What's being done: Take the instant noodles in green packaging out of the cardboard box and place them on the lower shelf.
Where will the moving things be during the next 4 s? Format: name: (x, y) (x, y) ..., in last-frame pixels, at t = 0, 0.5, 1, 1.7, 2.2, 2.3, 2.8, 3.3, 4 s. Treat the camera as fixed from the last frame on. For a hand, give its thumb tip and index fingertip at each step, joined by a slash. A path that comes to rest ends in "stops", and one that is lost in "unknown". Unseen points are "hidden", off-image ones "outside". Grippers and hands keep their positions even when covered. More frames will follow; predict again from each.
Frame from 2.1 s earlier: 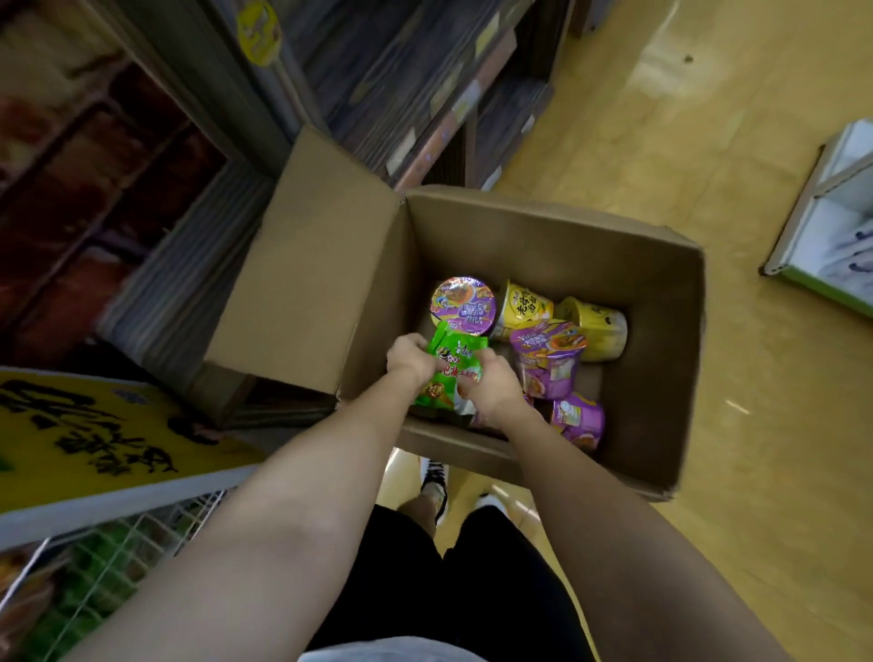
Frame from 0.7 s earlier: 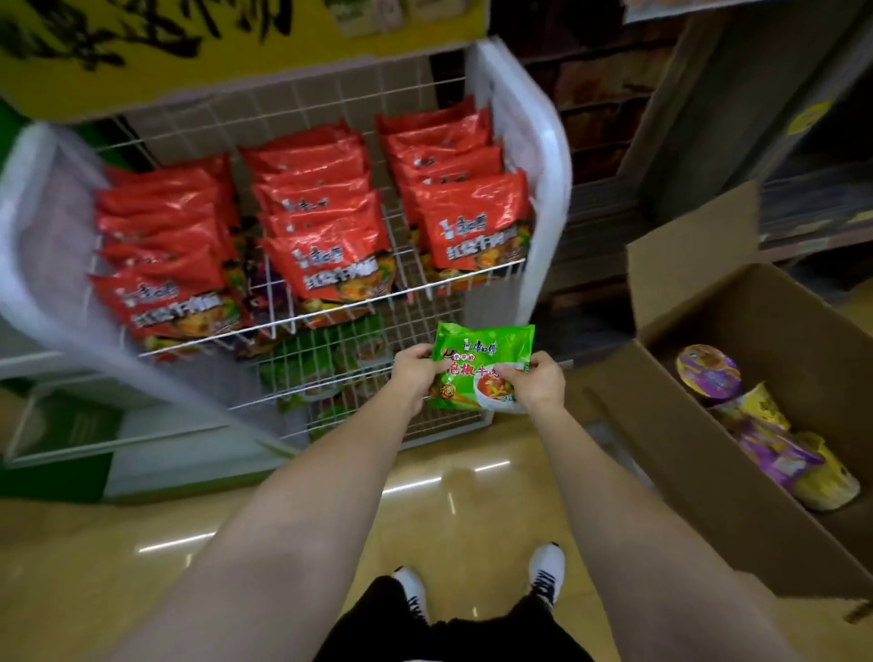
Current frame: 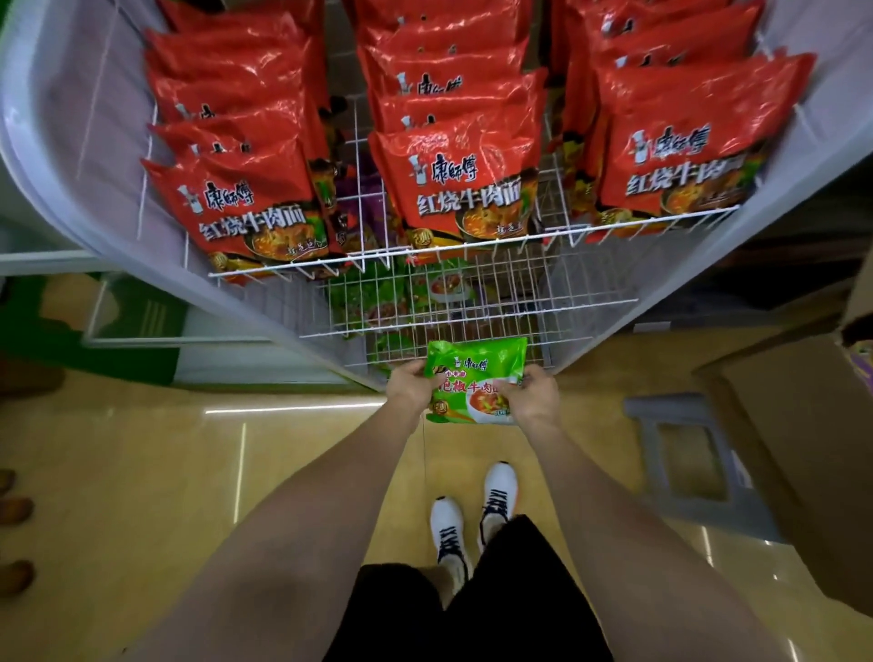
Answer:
green instant noodle packet: (475, 381) (453, 313) (437, 287) (433, 292) stops
left hand: (446, 381)/(435, 369) (414, 316)/(401, 311) (408, 289)/(400, 278) (420, 305)/(413, 271) (428, 306)/(431, 280) (427, 305)/(428, 278) (415, 303)/(407, 277) (420, 304)/(406, 275) (410, 302)/(398, 275)
right hand: (493, 380)/(511, 384) (476, 319)/(484, 318) (460, 295)/(464, 278) (451, 304)/(458, 281) (442, 305)/(464, 280) (441, 303)/(466, 280) (426, 316)/(438, 298) (419, 325)/(438, 301) (417, 317)/(438, 294)

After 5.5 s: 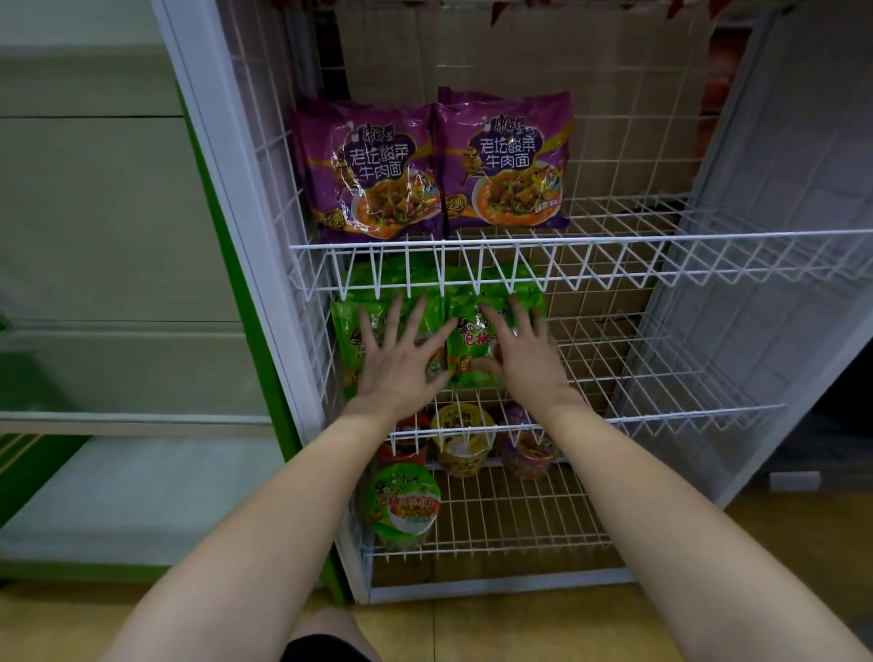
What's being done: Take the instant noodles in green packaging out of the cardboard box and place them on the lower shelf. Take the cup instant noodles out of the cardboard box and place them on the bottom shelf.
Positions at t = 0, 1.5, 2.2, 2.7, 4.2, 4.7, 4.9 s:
green instant noodle packet: (495, 334) (498, 337) (500, 337) (506, 349) stops
left hand: (453, 368)/(453, 311) (424, 356)/(406, 381) (436, 358)/(418, 382) (493, 404)/(481, 391) unknown
right hand: (470, 361)/(484, 302) (485, 374)/(487, 370) (474, 370)/(482, 372) (579, 400)/(574, 409) unknown

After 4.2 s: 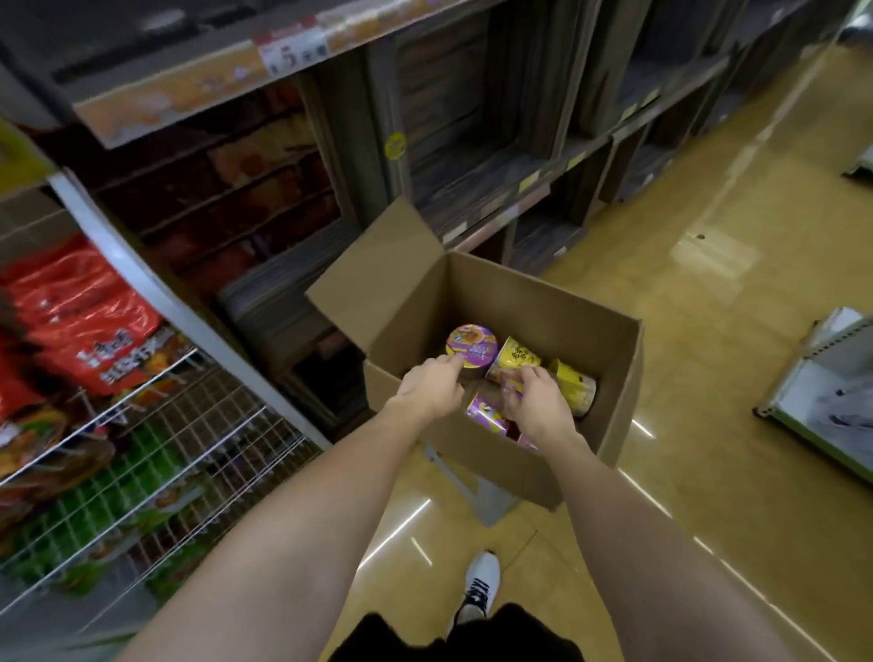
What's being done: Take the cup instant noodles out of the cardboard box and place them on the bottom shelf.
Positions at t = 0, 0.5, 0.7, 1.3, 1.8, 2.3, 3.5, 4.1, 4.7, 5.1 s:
purple instant noodle cup: (513, 386) (513, 386) (527, 381) (525, 395) (499, 367) (443, 344) (238, 546) (257, 547) (279, 499) (280, 492)
left hand: (457, 382)/(455, 370) (502, 367)/(499, 361) (514, 361)/(507, 358) (508, 378)/(496, 381) (483, 363)/(476, 352) (420, 360)/(416, 351) (177, 571)/(185, 570) (215, 566)/(217, 562) (255, 513)/(257, 511) (256, 503)/(256, 501)
right hand: (514, 390)/(515, 377) (538, 382)/(547, 375) (537, 379)/(548, 378) (536, 374)/(557, 386) (527, 354)/(541, 366) (467, 325)/(479, 328) (234, 537)/(251, 532) (256, 529)/(269, 522) (283, 497)/(292, 487) (279, 487)/(284, 488)

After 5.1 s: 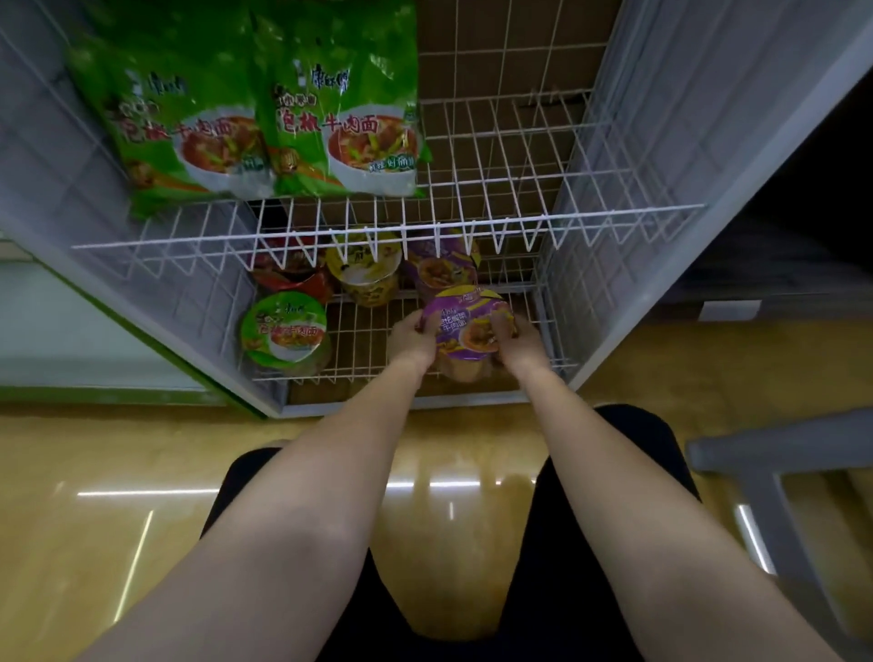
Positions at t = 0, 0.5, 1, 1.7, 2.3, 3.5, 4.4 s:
purple instant noodle cup: (467, 329) (444, 324) (440, 316) (440, 319) (445, 321) (517, 269) (514, 262)
left hand: (436, 310)/(432, 312) (417, 313)/(415, 320) (421, 308)/(418, 314) (418, 308)/(412, 329) (423, 304)/(421, 328) (483, 317)/(490, 288) (424, 308)/(430, 270)
right hand: (491, 309)/(489, 321) (465, 308)/(461, 315) (470, 314)/(470, 312) (464, 313)/(468, 305) (461, 311)/(469, 299) (504, 292)/(515, 285) (459, 279)/(462, 275)

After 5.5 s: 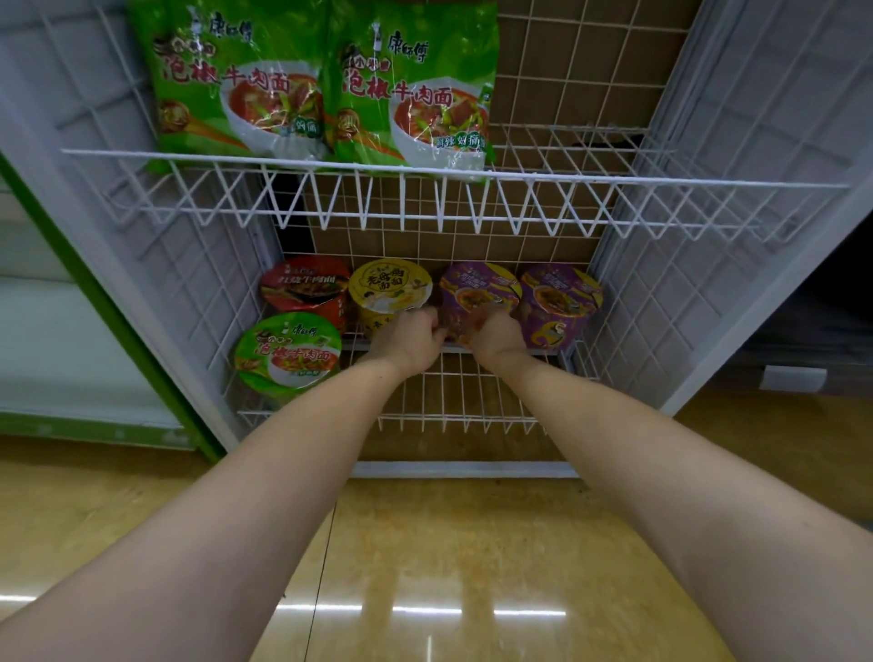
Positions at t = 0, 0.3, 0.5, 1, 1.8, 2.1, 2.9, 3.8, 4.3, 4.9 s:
left hand: (443, 325)/(437, 332) (432, 328)/(427, 329) (426, 342)/(428, 332) (386, 353)/(390, 296) (349, 348)/(353, 304) (345, 349)/(353, 313) (342, 342)/(342, 290) (338, 340)/(324, 290) (338, 333)/(326, 292) (393, 340)/(411, 298)
right hand: (466, 321)/(473, 318) (459, 324)/(463, 324) (461, 332)/(461, 324) (461, 345)/(440, 311) (425, 359)/(399, 303) (418, 360)/(400, 303) (415, 367)/(387, 310) (412, 372)/(383, 318) (408, 374)/(374, 318) (447, 353)/(440, 296)

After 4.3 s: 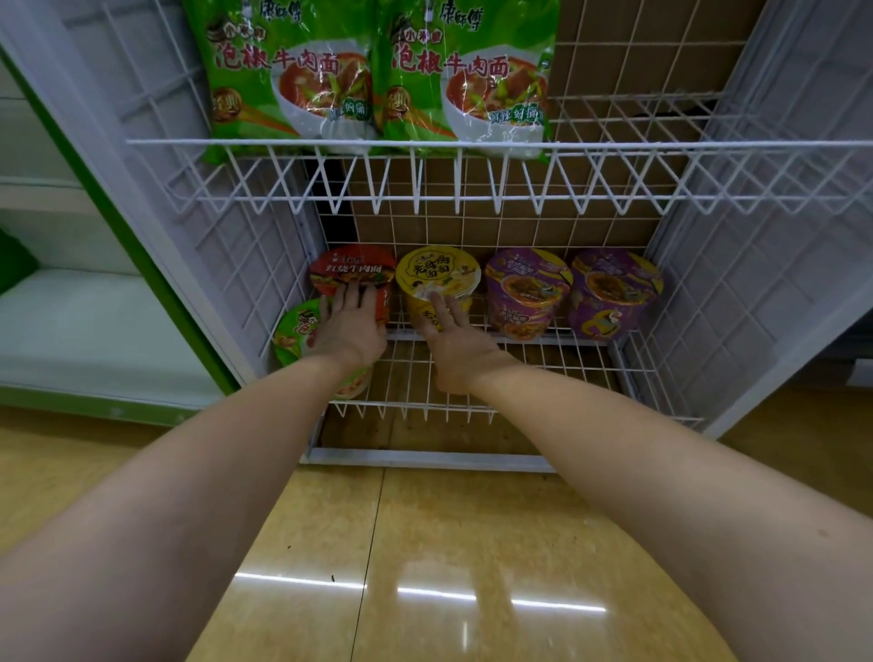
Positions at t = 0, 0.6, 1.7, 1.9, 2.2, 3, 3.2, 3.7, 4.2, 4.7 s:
left hand: (383, 323)/(370, 282) (438, 330)/(456, 287) (444, 359)/(466, 315) (444, 360)/(466, 317) (445, 350)/(465, 329) (435, 371)/(440, 357) (448, 385)/(447, 377) (575, 437)/(568, 424) unknown
right hand: (453, 364)/(419, 307) (493, 343)/(486, 284) (504, 361)/(485, 310) (508, 357)/(489, 312) (517, 354)/(494, 333) (495, 382)/(484, 375) (491, 389)/(483, 381) (637, 446)/(605, 395) unknown

